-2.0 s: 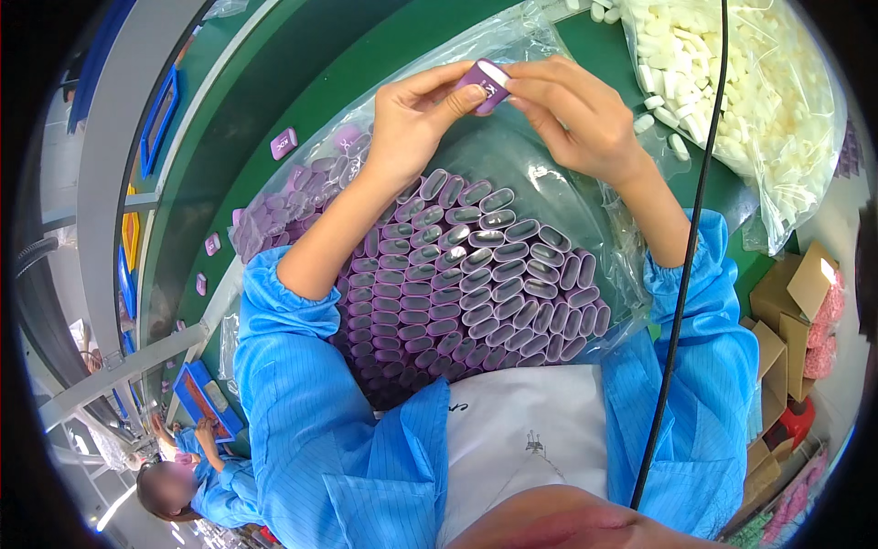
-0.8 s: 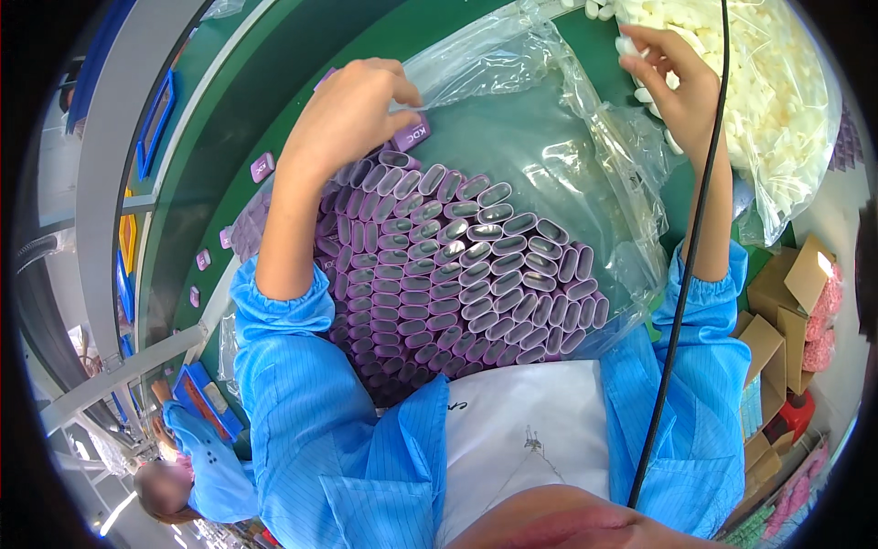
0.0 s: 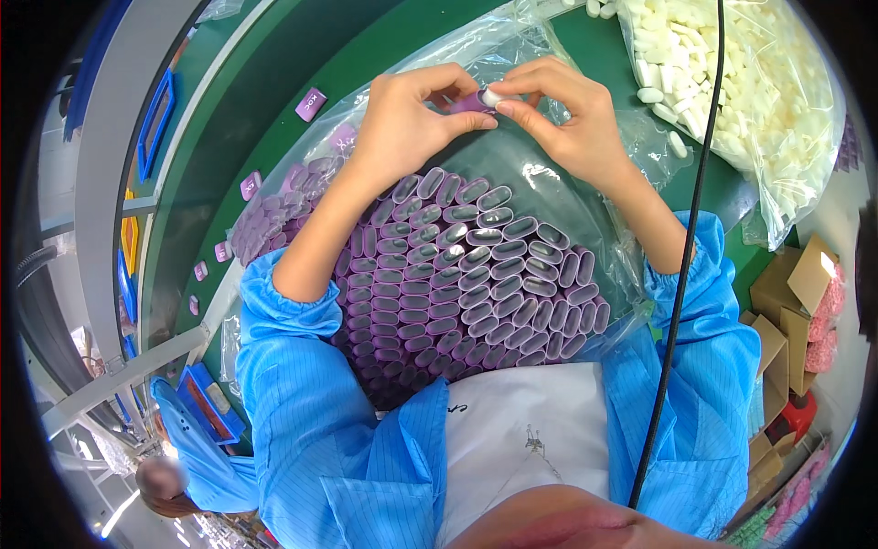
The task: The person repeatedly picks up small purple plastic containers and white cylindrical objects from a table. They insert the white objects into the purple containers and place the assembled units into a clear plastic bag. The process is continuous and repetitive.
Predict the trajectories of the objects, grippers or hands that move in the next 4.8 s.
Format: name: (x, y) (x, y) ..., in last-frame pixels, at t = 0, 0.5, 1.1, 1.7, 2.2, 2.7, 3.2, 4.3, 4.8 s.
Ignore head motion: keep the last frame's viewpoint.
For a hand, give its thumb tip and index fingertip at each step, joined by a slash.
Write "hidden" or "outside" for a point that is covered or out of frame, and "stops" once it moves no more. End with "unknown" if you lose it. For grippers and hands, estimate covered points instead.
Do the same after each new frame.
purple oval container: (471, 103) (477, 100) (489, 97) (356, 46) (322, 94) stops
purple oval container: (473, 192) (473, 192) (473, 192) (473, 192) (474, 153) (475, 116) (478, 110) (485, 119) (483, 119)
white oval insert: hidden hidden hidden hidden (622, 79) (516, 98) (522, 121) (483, 108) (484, 108)
left hand: (489, 126)/(473, 99) (493, 118)/(483, 92) (500, 114)/(492, 90) (361, 48)/(351, 37) (481, 190)/(496, 151) (481, 124)/(504, 97) (495, 129)/(485, 104) stops
right hand: (503, 107)/(497, 91) (517, 102)/(509, 91) (512, 110)/(506, 89) (658, 65)/(654, 54) (617, 92)/(628, 76) (523, 102)/(533, 95) (529, 121)/(533, 116) (512, 115)/(503, 104) (500, 104)/(502, 99)

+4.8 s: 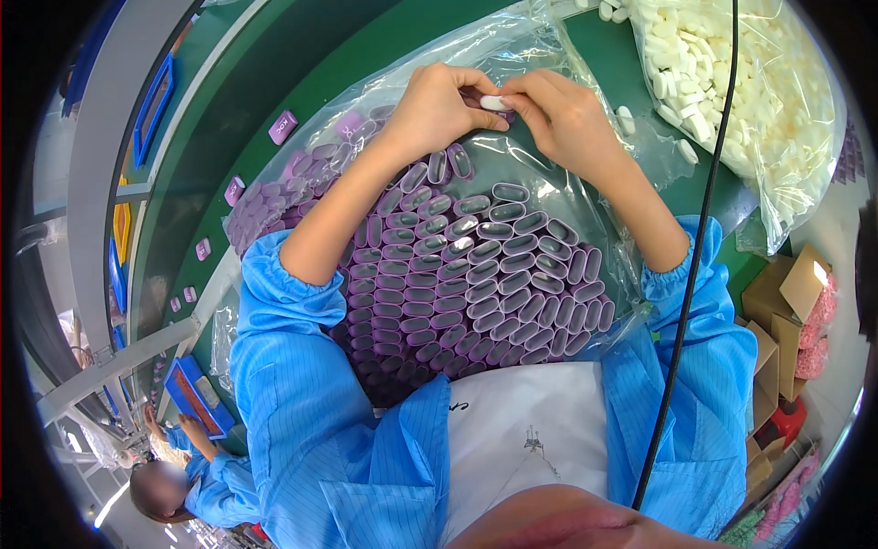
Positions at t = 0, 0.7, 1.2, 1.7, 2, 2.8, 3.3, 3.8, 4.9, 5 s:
purple oval container: (497, 113) (493, 116) (340, 53) (227, 202) stops
purple oval container: (460, 162) (460, 162) (460, 162) (460, 162) (491, 144) (517, 102) (526, 103) (339, 56) (309, 89) (309, 89)
purple oval container: (438, 167) (438, 167) (438, 167) (438, 167) (438, 167) (438, 167) (438, 167) (438, 167) (522, 76) (524, 79)
white oval insert: (626, 121) (626, 121) (626, 121) (625, 99) (625, 86) (547, 92) (546, 92) hidden hidden hidden
left hand: (498, 124)/(493, 105) (501, 127)/(496, 106) (338, 43)/(346, 17) (429, 161)/(465, 114) (485, 159)/(487, 142) (529, 122)/(534, 87) (528, 110)/(537, 82) (346, 47)/(343, 36) (520, 93)/(516, 67) (521, 92)/(519, 68)
right hand: (511, 100)/(514, 95) (506, 98)/(514, 87) (620, 105)/(635, 105) (629, 117)/(642, 113) (621, 86)/(625, 77) (543, 103)/(542, 90) (556, 108)/(548, 92) (681, 129)/(684, 123) (696, 127)/(701, 105) (688, 114)/(691, 89)

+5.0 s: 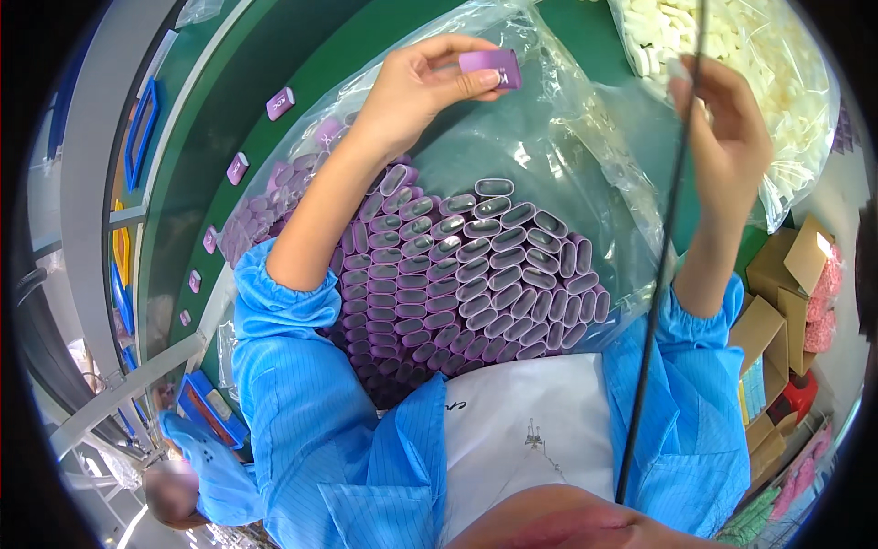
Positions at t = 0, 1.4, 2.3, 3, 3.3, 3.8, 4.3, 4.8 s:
purple oval container: (490, 70) (488, 66) (288, 103) stops
purple oval container: (494, 188) (494, 188) (494, 188) (485, 44) (490, 40) (492, 46) (314, 60) (298, 80)
purple oval container: (492, 207) (492, 207) (492, 207) (492, 207) (492, 207) (492, 207) (492, 207) (487, 186)
white oval insert: (678, 71) (494, 47) hidden hidden hidden hidden hidden hidden
left hand: (495, 83)/(492, 57) (488, 75)/(483, 54) (481, 187)/(504, 146) (476, 58)/(470, 27) (480, 55)/(477, 30) (477, 55)/(477, 33) (313, 61)/(304, 60) (486, 197)/(490, 162)
right hand: (674, 90)/(675, 64) (519, 73)/(509, 55) outside (524, 41)/(516, 28) (531, 37)/(525, 27) (531, 50)/(518, 37) outside (554, 11)/(563, 13)

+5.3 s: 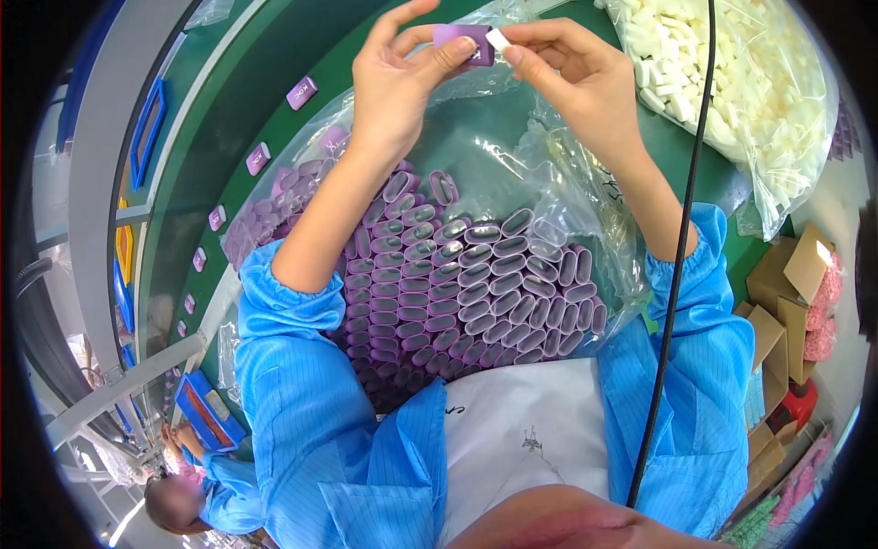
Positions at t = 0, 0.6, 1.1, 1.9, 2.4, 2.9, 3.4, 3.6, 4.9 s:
purple oval container: (464, 45) (477, 59) (481, 58) (218, 212) stops
purple oval container: (443, 187) (443, 187) (443, 187) (443, 187) (473, 91) (473, 110) (479, 125) (475, 98) (329, 64)
white oval insert: hidden hidden hidden (546, 6) (539, 11) (480, 93) (482, 102) (481, 92) hidden
left hand: (454, 40)/(444, 19) (484, 67)/(475, 41) (482, 61)/(474, 39) (433, 196)/(463, 162) (489, 95)/(489, 65) (491, 103)/(488, 62) (482, 122)/(472, 84) (487, 107)/(477, 67) (329, 46)/(323, 33)
right hand: (512, 53)/(506, 34) (521, 62)/(509, 46) (517, 67)/(516, 55) (558, 8)/(561, 7) (550, 21)/(550, 14) (495, 94)/(494, 86) (497, 98)/(489, 88) (499, 91)/(492, 82) (586, 2)/(589, 1)

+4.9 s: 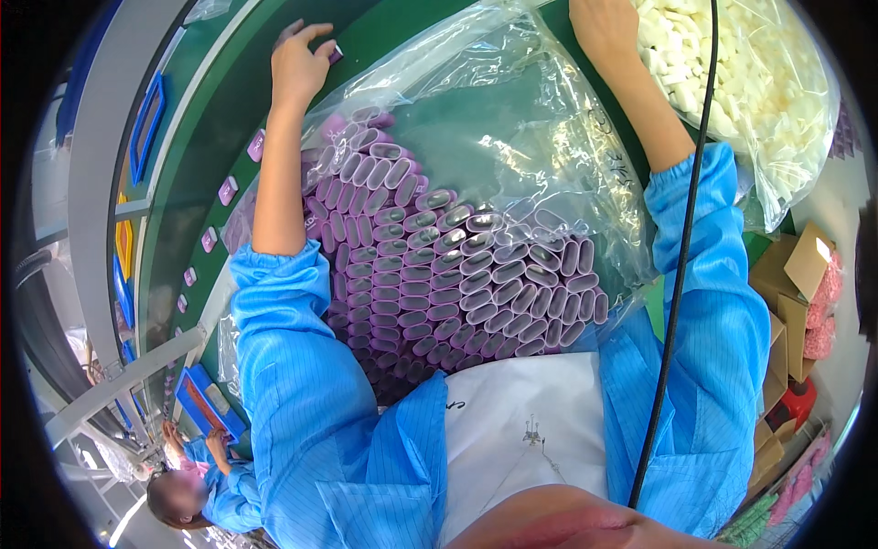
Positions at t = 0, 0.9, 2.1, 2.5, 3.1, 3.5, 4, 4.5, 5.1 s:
purple oval container: (333, 54) (199, 238) stops
purple oval container: hidden hidden (476, 115) (469, 104) (458, 99) (460, 101) (448, 106) (457, 109) (460, 111)
white oval insert: hidden hidden (595, 12) (531, 47) (509, 77) (488, 67) (460, 102) (471, 104) (474, 107)
left hand: (333, 36)/(328, 23) (436, 60)/(427, 49) (487, 124)/(484, 99) (484, 123)/(474, 95) (481, 119)/(465, 100) (482, 125)/(469, 104) (478, 121)/(465, 106) (480, 127)/(468, 108) (483, 128)/(473, 110)
right hand: outside (576, 34)/(577, 16) (605, 28)/(611, 16) (553, 64)/(545, 47) (525, 81)/(506, 67) (500, 80)/(498, 71) (476, 108)/(469, 99) (496, 106)/(487, 97) (499, 121)/(488, 108)

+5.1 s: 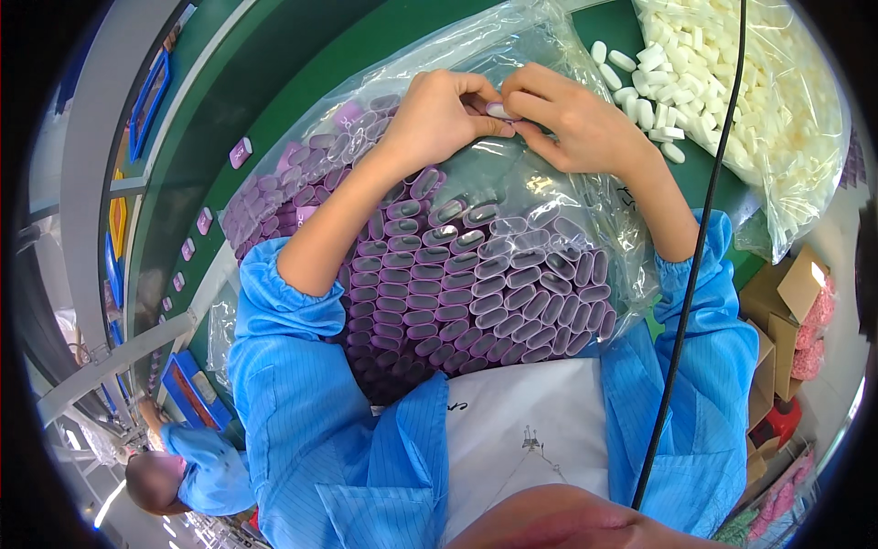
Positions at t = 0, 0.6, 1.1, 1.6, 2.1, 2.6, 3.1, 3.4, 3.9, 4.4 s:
purple oval container: (499, 117) (532, 66) (515, 69) (511, 78) (509, 80) (511, 82) (320, 69) (301, 94) stops
purple oval container: hidden hidden hidden hidden hidden hidden (420, 177) (424, 175) (498, 101) (503, 112)
white oval insert: hidden hidden hidden hidden hidden hidden hidden hidden (598, 27) (522, 95)
left hand: (504, 132)/(495, 112) (508, 80)/(516, 37) (491, 66)/(510, 42) (485, 69)/(502, 50) (491, 88)/(517, 45) (491, 84)/(502, 47) (321, 48)/(315, 43) (427, 192)/(416, 168) (488, 136)/(496, 111) (504, 135)/(510, 115)
right hand: (524, 127)/(514, 112) (564, 70)/(540, 76) (539, 76)/(522, 77) (533, 87)/(513, 69) (530, 85)/(506, 60) (527, 84)/(504, 54) (579, 40)/(591, 31) (590, 53)/(604, 48) (581, 26)/(585, 9) (535, 102)/(532, 87)

